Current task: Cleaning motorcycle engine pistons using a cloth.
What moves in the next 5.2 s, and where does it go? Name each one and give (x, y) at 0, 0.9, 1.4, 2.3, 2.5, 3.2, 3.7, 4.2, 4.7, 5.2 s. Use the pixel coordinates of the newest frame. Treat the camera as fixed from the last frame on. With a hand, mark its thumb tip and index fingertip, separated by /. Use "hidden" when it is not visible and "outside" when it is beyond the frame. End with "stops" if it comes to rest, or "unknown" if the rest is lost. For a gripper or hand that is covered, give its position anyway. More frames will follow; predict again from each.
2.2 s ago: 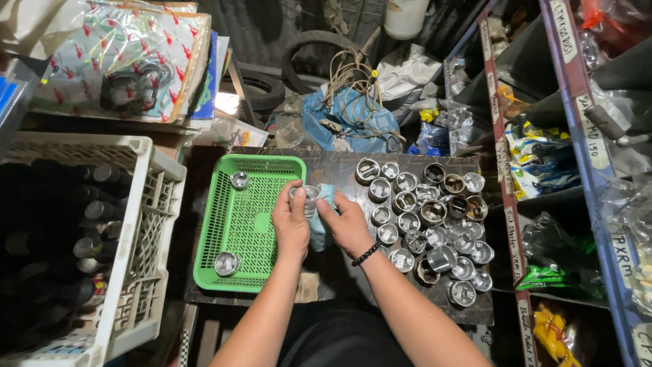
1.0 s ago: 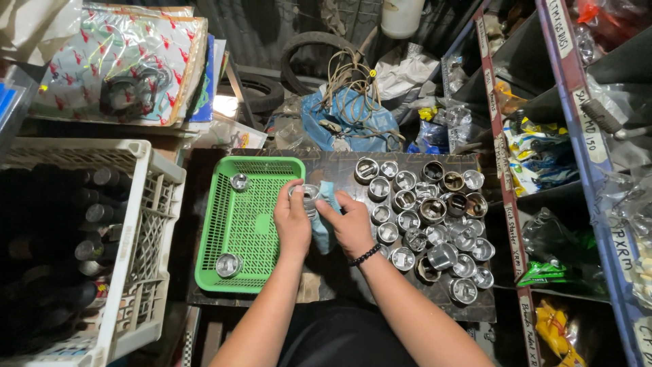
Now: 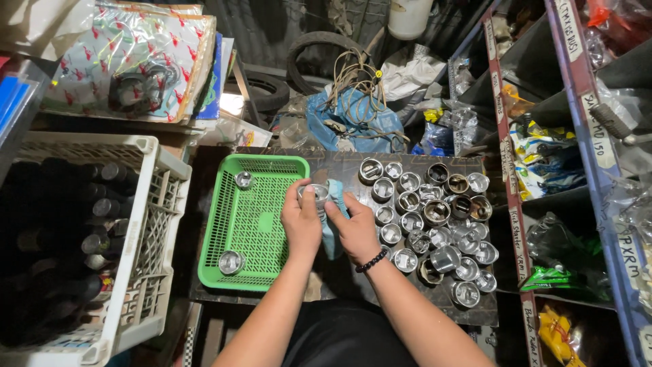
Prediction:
light blue cloth: (333, 214) (333, 214) (327, 220) (331, 219) (330, 221) (328, 214) (327, 213) (327, 207) (326, 201) (334, 217)
right hand: (324, 203)/(323, 203) (323, 204)/(329, 219) (339, 199)/(326, 212) (329, 200)/(326, 200) (329, 200)/(323, 204) (330, 199)/(324, 195) (326, 206)/(324, 198) (329, 206)/(325, 194) (324, 208)/(326, 194) (333, 195)/(328, 194)

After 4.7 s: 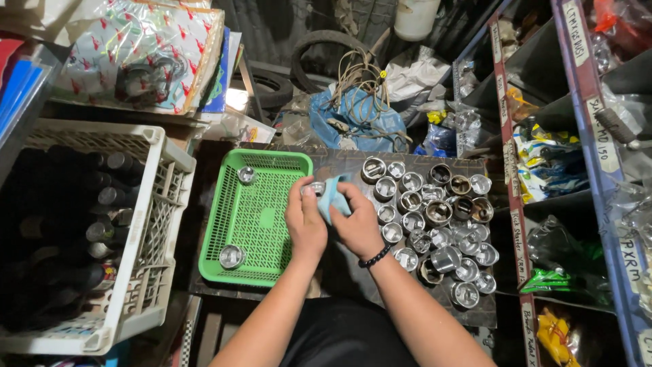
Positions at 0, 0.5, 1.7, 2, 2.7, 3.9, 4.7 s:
silver metal piston: (315, 191) (324, 200) (317, 202) (319, 203) (325, 200) (319, 202) (333, 211)
light blue cloth: (333, 200) (340, 216) (335, 219) (334, 221) (344, 219) (339, 222) (350, 221)
left hand: (309, 191)/(314, 179) (310, 192)/(318, 181) (308, 194)/(320, 181) (309, 192)/(321, 180) (330, 195)/(331, 181) (315, 192)/(323, 181) (327, 197)/(342, 188)
right hand: (331, 207)/(333, 193) (340, 194)/(335, 193) (326, 212)/(331, 196) (326, 214)/(327, 199) (339, 218)/(339, 204) (337, 225)/(331, 211) (342, 230)/(351, 221)

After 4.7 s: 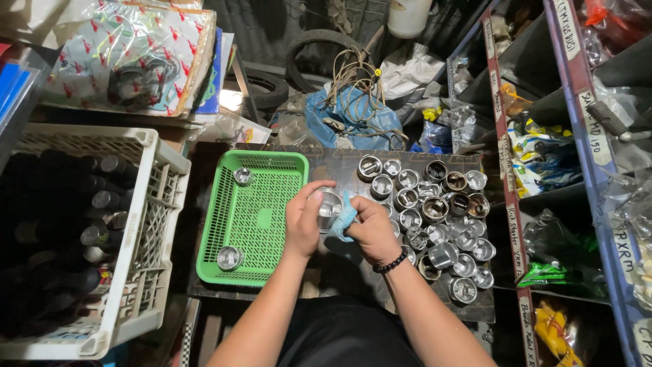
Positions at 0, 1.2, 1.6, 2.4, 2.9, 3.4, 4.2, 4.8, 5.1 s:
silver metal piston: (326, 208) (330, 202) (319, 197) (321, 191) (320, 193) (319, 186) (333, 192) (332, 195) (342, 196)
light blue cloth: (344, 218) (357, 222) (337, 216) (344, 200) (343, 200) (342, 206) (348, 217) (348, 230) (351, 224)
left hand: (319, 195)/(334, 185) (296, 187)/(333, 173) (297, 187)/(310, 171) (336, 186)/(315, 169) (333, 189)/(316, 173) (326, 184)/(310, 166) (333, 188)/(327, 163) (352, 205)/(330, 174) (336, 207)/(330, 166)
right hand: (336, 227)/(345, 218) (361, 202)/(351, 195) (343, 225)/(331, 210) (343, 218)/(329, 201) (348, 223)/(332, 209) (343, 225)/(332, 201) (356, 213)/(340, 207) (351, 212)/(340, 204) (352, 214)/(346, 189)

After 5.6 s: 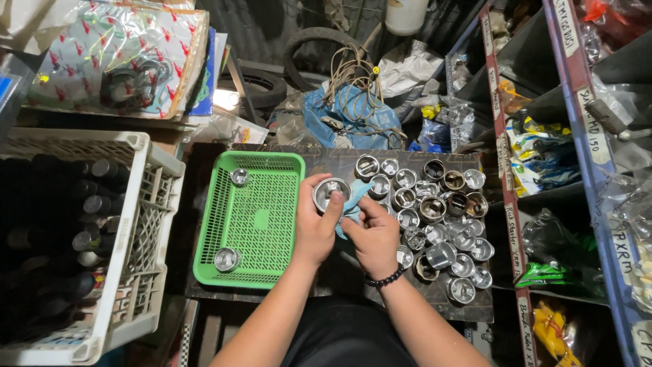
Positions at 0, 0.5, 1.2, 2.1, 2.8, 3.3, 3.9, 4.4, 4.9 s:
silver metal piston: (331, 196) (326, 203) (335, 213) (343, 211) (332, 212) (326, 208) (319, 204) (331, 203) (329, 213)
light blue cloth: (352, 204) (348, 212) (349, 220) (364, 209) (347, 225) (339, 236) (330, 236) (341, 233) (333, 240)
left hand: (339, 194)/(330, 176) (317, 185)/(326, 182) (322, 189)/(326, 187) (372, 222)/(339, 187) (334, 205)/(332, 193) (326, 200)/(327, 187) (315, 200)/(316, 183) (327, 189)/(325, 181) (310, 192)/(325, 184)
right hand: (338, 220)/(348, 197) (354, 209)/(341, 210) (357, 205)/(337, 215) (369, 196)/(369, 195) (358, 201)/(338, 192) (351, 212)/(348, 204) (345, 231)/(339, 192) (366, 216)/(348, 183) (365, 223)/(347, 186)

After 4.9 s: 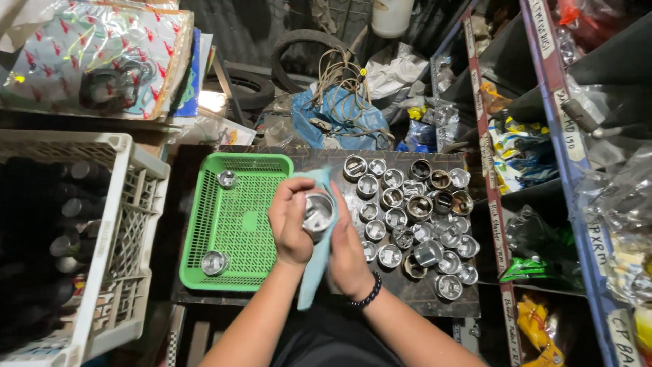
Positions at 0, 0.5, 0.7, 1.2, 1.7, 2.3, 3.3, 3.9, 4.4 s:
silver metal piston: (316, 213) (325, 203) (327, 218) (325, 216) (307, 206) (305, 205) (293, 202) (311, 208) (322, 208)
light blue cloth: (321, 240) (335, 224) (329, 240) (338, 226) (314, 235) (312, 238) (312, 233) (319, 231) (328, 230)
left hand: (296, 193)/(312, 184) (313, 202)/(326, 184) (316, 198)/(337, 200) (307, 188)/(342, 200) (280, 185)/(311, 189) (275, 180)/(304, 185) (261, 182)/(291, 183) (281, 183)/(310, 188) (303, 187)/(310, 181)
right hand: (351, 222)/(334, 186) (351, 218)/(339, 185) (357, 214)/(336, 187) (361, 208)/(335, 176) (327, 229)/(322, 191) (329, 220)/(318, 188) (320, 221)/(308, 200) (329, 206)/(317, 189) (343, 207)/(325, 196)

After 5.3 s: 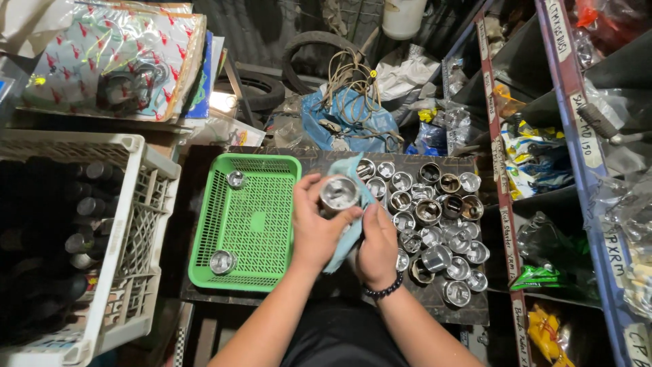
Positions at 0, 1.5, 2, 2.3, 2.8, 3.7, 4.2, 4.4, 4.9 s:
silver metal piston: (338, 196) (328, 203) (330, 195) (325, 201) (324, 201) (319, 204) (317, 209) (314, 211) (316, 216)
light blue cloth: (350, 216) (341, 222) (346, 221) (337, 218) (339, 220) (338, 205) (323, 192) (320, 186) (316, 187)
left hand: (365, 214)/(327, 180) (334, 195)/(327, 178) (347, 201)/(313, 172) (309, 183)/(323, 178) (319, 188)/(321, 188) (330, 201)/(325, 185) (329, 209)/(321, 192) (323, 207)/(319, 196) (315, 207)/(320, 199)
right hand: (374, 201)/(354, 185) (362, 209)/(344, 185) (375, 206)/(349, 206) (355, 228)/(336, 193) (356, 222)/(338, 209) (355, 223)/(339, 192) (341, 222)/(332, 190) (332, 231)/(328, 198) (332, 234)/(324, 201)

